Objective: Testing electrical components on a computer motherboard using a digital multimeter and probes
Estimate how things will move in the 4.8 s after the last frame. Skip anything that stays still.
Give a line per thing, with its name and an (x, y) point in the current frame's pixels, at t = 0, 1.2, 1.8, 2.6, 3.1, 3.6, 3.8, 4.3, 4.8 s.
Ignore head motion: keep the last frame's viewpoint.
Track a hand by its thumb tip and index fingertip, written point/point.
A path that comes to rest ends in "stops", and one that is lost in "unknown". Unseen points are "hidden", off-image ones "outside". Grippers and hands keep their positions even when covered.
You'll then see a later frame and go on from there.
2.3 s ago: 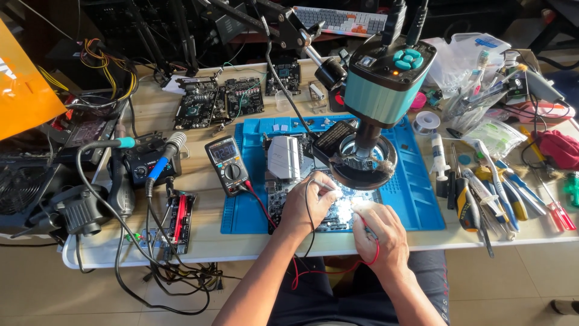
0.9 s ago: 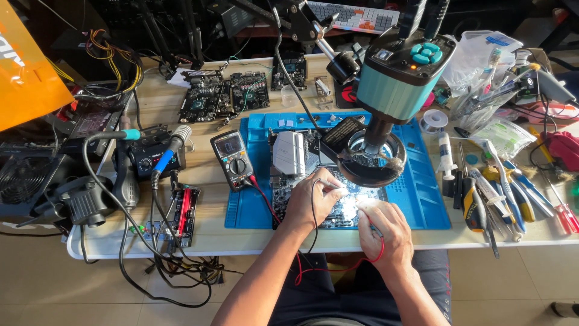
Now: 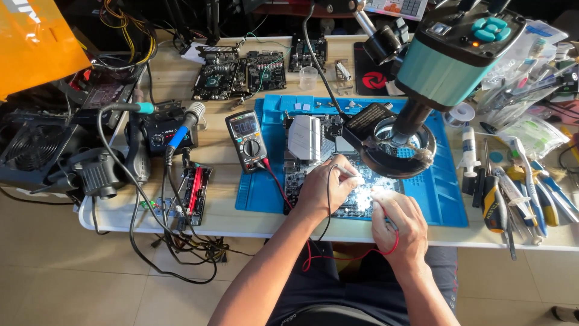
black multimeter probe: (344, 170) (344, 171) (343, 172) (344, 171) (344, 171) (345, 172) (344, 171) (344, 174) (316, 169)
left hand: (357, 181)/(353, 176) (358, 181)/(354, 177) (357, 182)/(353, 177) (358, 180)/(355, 176) (357, 182)/(356, 176) (358, 181)/(355, 176) (357, 182)/(355, 177) (359, 184)/(354, 179) (334, 171)/(331, 167)

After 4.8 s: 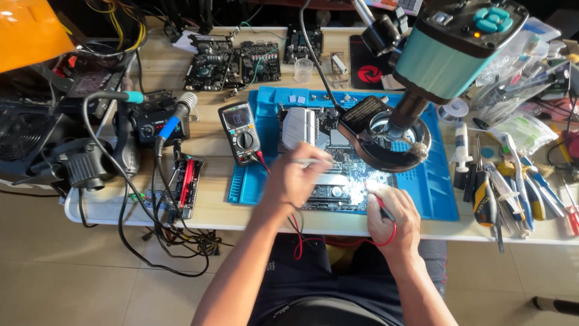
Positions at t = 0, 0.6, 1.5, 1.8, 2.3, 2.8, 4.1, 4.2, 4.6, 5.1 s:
black multimeter probe: (311, 161) (263, 160) (261, 158) (261, 158) (261, 157) (260, 158) (259, 159) (260, 159) stops
red multimeter probe: (385, 208) (381, 210) (382, 212) (382, 211) (382, 211) (381, 211) (383, 213) (382, 213) (385, 213) (421, 202)
left hand: (329, 163)/(326, 159) (276, 155)/(272, 156) (273, 152)/(269, 154) (272, 152)/(269, 154) (272, 151)/(269, 153) (272, 152)/(269, 153) (273, 151)/(269, 154) (273, 152)/(269, 153) (273, 152)/(270, 152) (277, 155)/(272, 156)
right hand: (371, 193)/(368, 189) (369, 193)/(364, 190) (369, 193)/(364, 190) (370, 195)/(365, 190) (370, 194)/(365, 191) (370, 194)/(365, 191) (369, 195)/(368, 193) (370, 195)/(368, 193) (372, 196)/(371, 195) (410, 196)/(405, 183)

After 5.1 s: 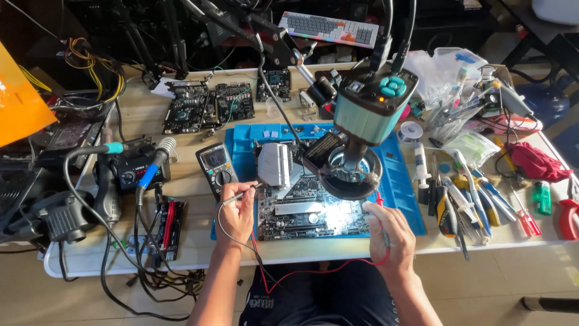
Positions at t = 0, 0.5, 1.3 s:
right hand: (373, 218)/(368, 206) (359, 218)/(369, 202) (359, 217)/(374, 204)

